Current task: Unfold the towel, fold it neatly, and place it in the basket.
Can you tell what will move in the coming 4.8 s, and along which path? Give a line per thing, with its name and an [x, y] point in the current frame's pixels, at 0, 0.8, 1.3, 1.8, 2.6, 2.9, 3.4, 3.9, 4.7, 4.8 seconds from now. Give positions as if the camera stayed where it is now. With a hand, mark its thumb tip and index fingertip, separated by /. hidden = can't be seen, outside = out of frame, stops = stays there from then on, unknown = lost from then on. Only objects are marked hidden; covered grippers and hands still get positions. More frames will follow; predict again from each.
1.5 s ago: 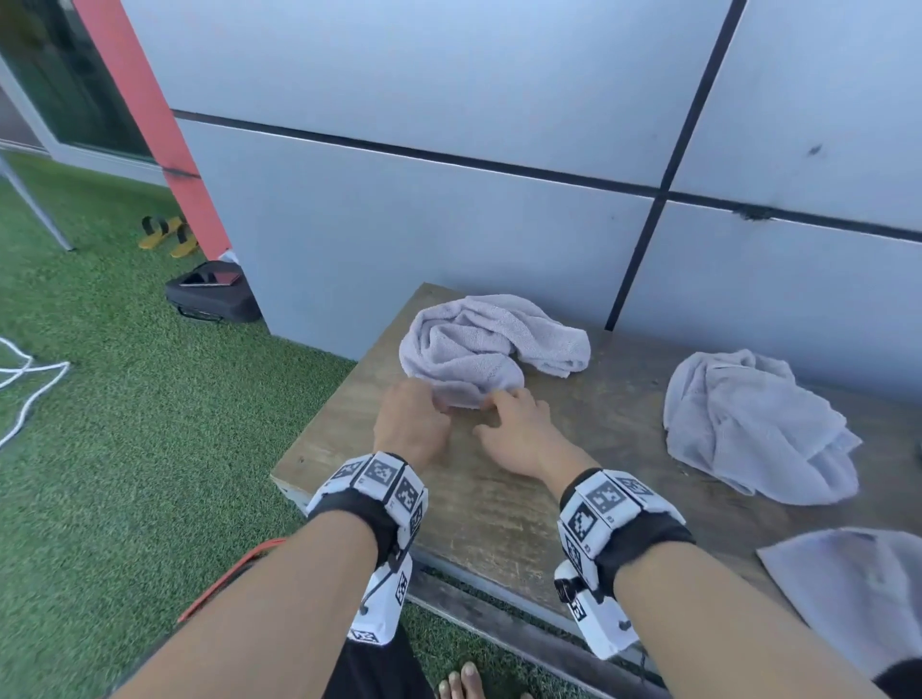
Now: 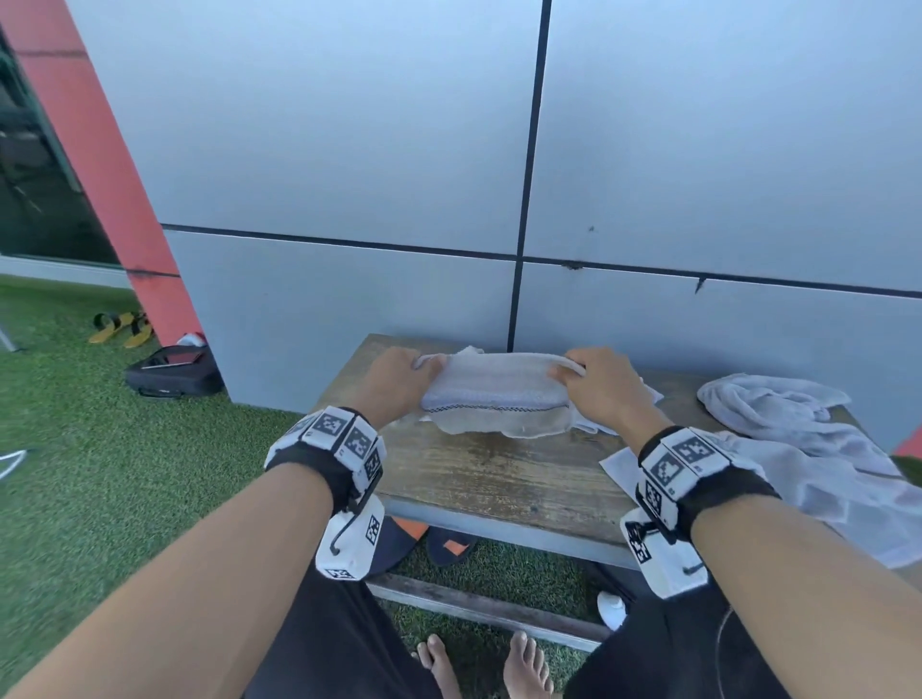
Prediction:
light grey towel with checkered stripe: [497, 392] [458, 438] [459, 430] [483, 430] [503, 478] [508, 468] [508, 288] [499, 289] [497, 320] [495, 328]
left hand: [443, 354]/[414, 379] [425, 429]/[406, 438] [449, 448]/[448, 447] [473, 426]/[456, 425] [483, 483]/[465, 488] [487, 450]/[473, 446] [449, 260]/[462, 263] [430, 270]/[434, 271] [420, 318]/[416, 331] [413, 332]/[410, 342]
right hand: [556, 366]/[572, 390] [507, 423]/[505, 434] [494, 441]/[494, 452] [508, 402]/[514, 420] [535, 471]/[543, 485] [532, 451]/[546, 458] [563, 264]/[573, 277] [573, 273]/[572, 284] [568, 318]/[567, 331] [571, 335]/[568, 350]

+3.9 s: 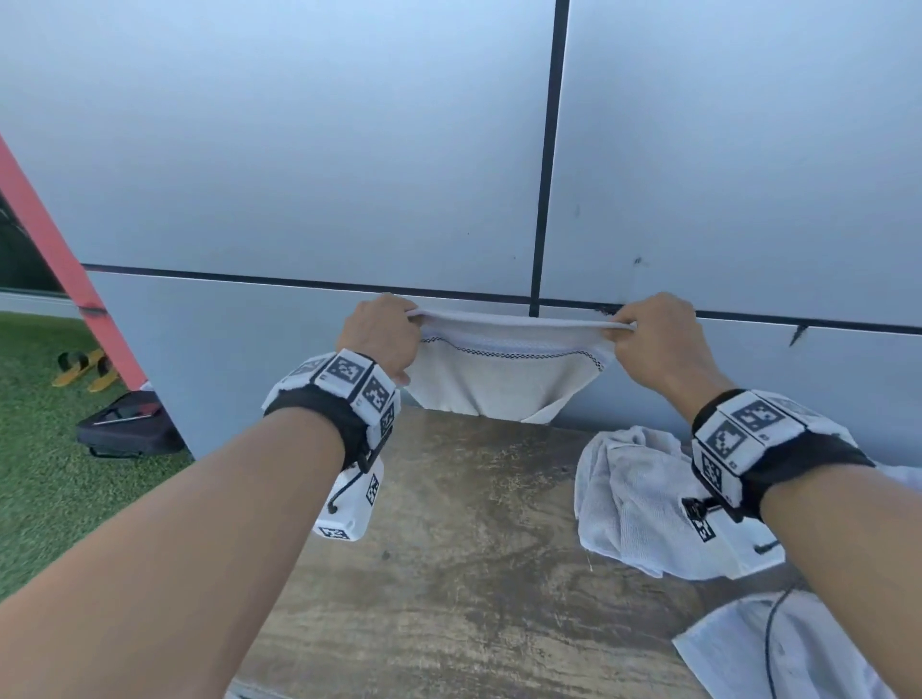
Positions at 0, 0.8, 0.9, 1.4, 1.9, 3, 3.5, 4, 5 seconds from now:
light grey towel with checkered stripe: [507, 363] [505, 413] [501, 428] [487, 532] [516, 593] outside [504, 633] [496, 570] [502, 599]
left hand: [404, 336]/[407, 341] [391, 407]/[383, 431] [380, 431]/[372, 453] [349, 578]/[315, 617] [344, 593]/[295, 658] outside [355, 523]/[355, 550] [374, 452]/[366, 474] [377, 529]/[369, 540]
right hand: [619, 335]/[617, 352] [612, 402]/[612, 428] [618, 432]/[615, 457] [636, 587]/[665, 655] [706, 656]/[704, 688] outside [614, 503]/[619, 524] [573, 432]/[590, 454] [555, 500]/[549, 513]

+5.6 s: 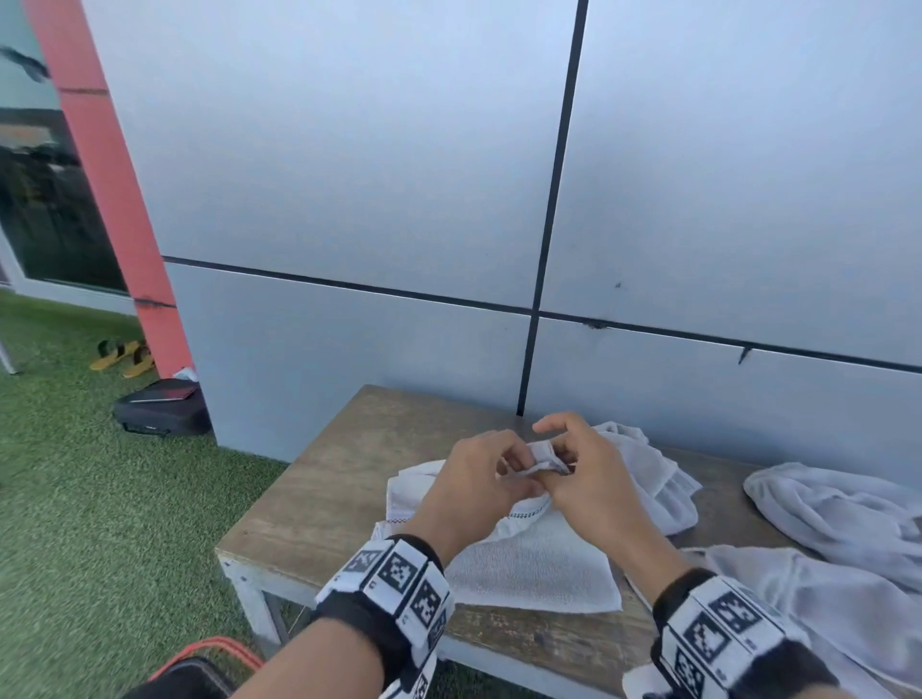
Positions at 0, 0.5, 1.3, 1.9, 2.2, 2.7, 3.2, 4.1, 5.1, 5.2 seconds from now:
light grey towel with checkered stripe: [519, 548] [536, 568] [544, 577] [558, 543] [576, 505] [574, 476] [560, 496] [548, 487] [488, 540] [485, 544]
left hand: [538, 485]/[529, 473] [550, 455]/[545, 461] [551, 437]/[542, 443] [562, 449]/[524, 463] [521, 458]/[497, 473] [460, 402]/[452, 416] [466, 403]/[422, 424] [417, 381]/[424, 393] [365, 583]/[353, 602] [363, 591]/[354, 607]
right hand: [534, 475]/[533, 434] [569, 449]/[560, 454] [571, 441]/[561, 445] [603, 397]/[599, 409] [649, 361]/[640, 373] [708, 337]/[694, 352] [710, 361]/[695, 374] [684, 365]/[678, 373] [618, 529]/[624, 558] [622, 530]/[610, 547]

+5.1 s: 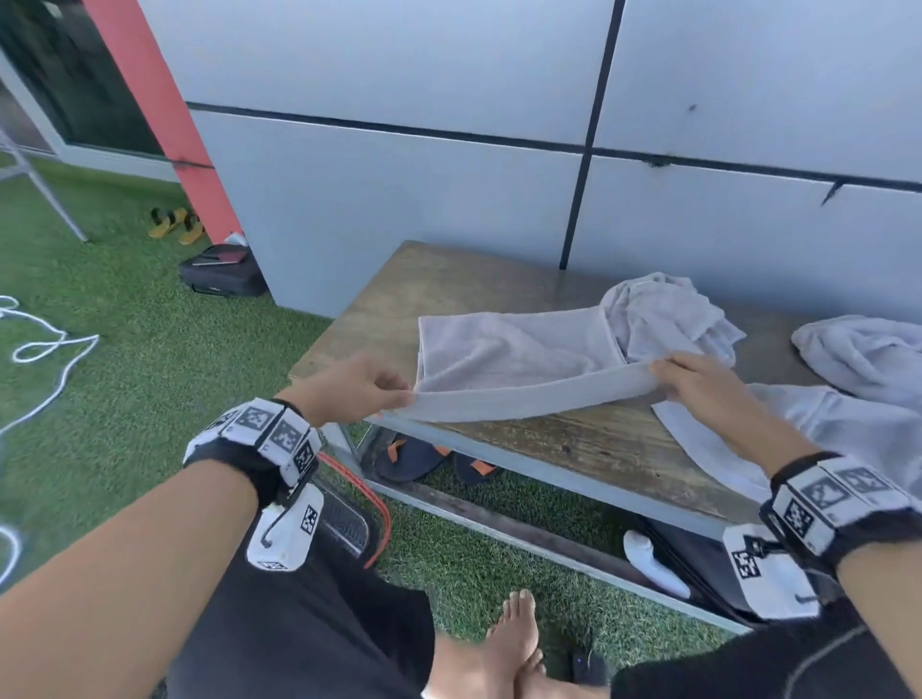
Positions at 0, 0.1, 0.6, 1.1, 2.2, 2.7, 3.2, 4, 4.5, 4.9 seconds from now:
light grey towel with checkered stripe: [526, 368] [523, 369] [533, 408] [538, 405] [521, 393] [521, 346] [529, 379] [528, 382] stops
left hand: [417, 396]/[407, 410] [416, 401]/[409, 413] [431, 421]/[425, 432] [439, 396]/[435, 407] [425, 348]/[422, 353] [421, 300]/[423, 299] [435, 395]/[422, 389] [426, 400]/[415, 391] [520, 372]/[517, 342] [518, 370]/[512, 337]
right hand: [652, 361]/[653, 387] [656, 360]/[642, 376] [665, 402]/[669, 426] [670, 382]/[669, 404] [590, 345]/[588, 341] [615, 306]/[615, 311] [636, 411]/[645, 399] [641, 408]/[657, 408] [529, 374]/[530, 346] [532, 375]/[536, 343]

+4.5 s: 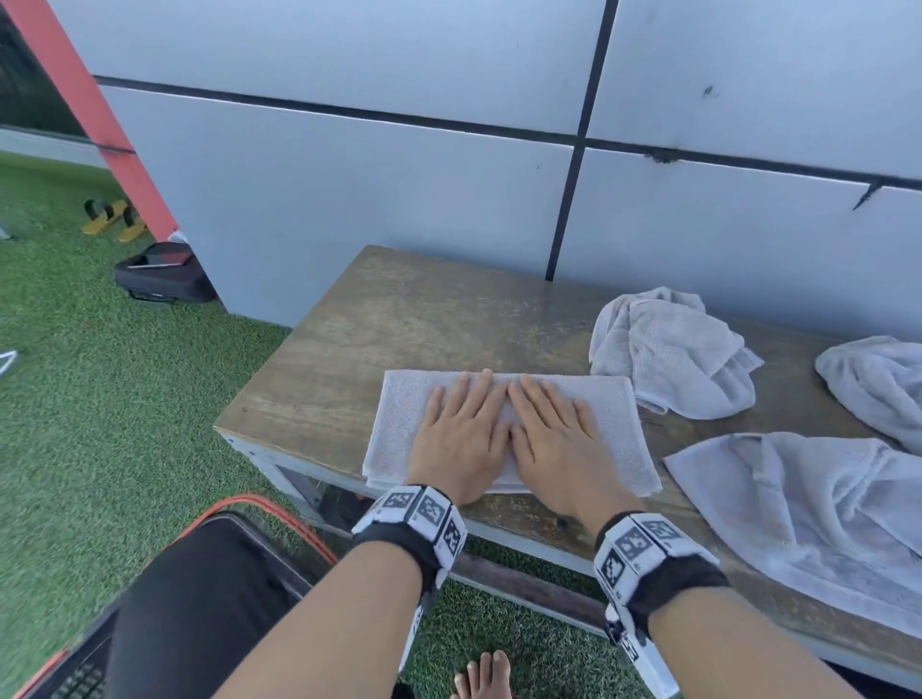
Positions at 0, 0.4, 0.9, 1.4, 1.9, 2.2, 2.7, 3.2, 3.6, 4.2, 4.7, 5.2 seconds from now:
light grey towel with checkered stripe: [507, 432] [507, 432] [507, 432] [507, 432] [507, 432] [505, 432] [495, 436] [517, 425] [533, 415] [522, 471] [519, 450] [518, 448]
left hand: [503, 419]/[499, 379] [500, 417]/[493, 374] [468, 410]/[458, 368] [465, 410]/[452, 368] [458, 409]/[436, 366] [457, 409]/[431, 369] [467, 441]/[409, 445] [468, 430]/[483, 427] [488, 461]/[484, 412] [467, 430]/[443, 469] [469, 399]/[459, 436] [465, 386]/[453, 424]
right hand: [514, 424]/[515, 384] [518, 425]/[522, 381] [543, 425]/[568, 378] [549, 424]/[602, 377] [565, 432]/[601, 381] [603, 444]/[625, 452] [545, 350]/[541, 329] [515, 558]/[500, 450] [558, 457]/[560, 478] [560, 455]/[564, 476] [569, 432]/[576, 447] [572, 417]/[577, 435]

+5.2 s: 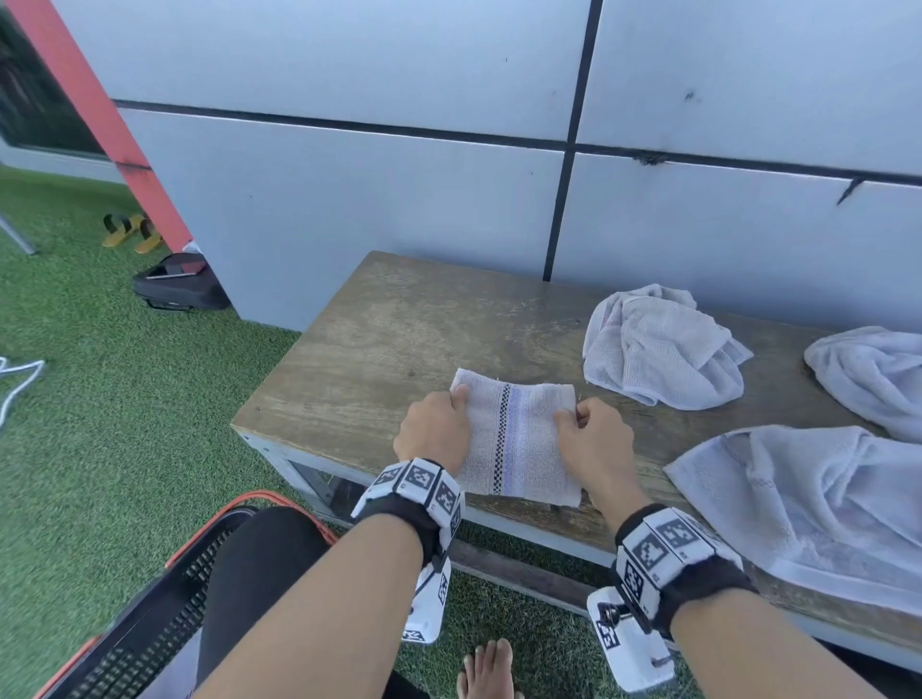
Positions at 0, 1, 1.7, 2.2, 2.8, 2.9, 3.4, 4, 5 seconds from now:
light grey towel with checkered stripe: [514, 440] [517, 437] [483, 433] [485, 445] [513, 438] [521, 431] [354, 413] [260, 549] [251, 607]
left hand: [462, 382]/[453, 418] [511, 416]/[500, 394] [497, 427]/[472, 390] [475, 427]/[404, 414] [497, 426]/[499, 400] [498, 420]/[500, 396] [312, 393]/[293, 374] [216, 547]/[199, 552] [232, 632]/[238, 617]
right hand: [564, 409]/[570, 426] [543, 397]/[544, 372] [508, 433]/[494, 400] [509, 436]/[511, 394] [545, 401]/[544, 406] [557, 388]/[547, 399] [414, 383]/[408, 373] [288, 519]/[282, 490] [262, 599]/[263, 579]

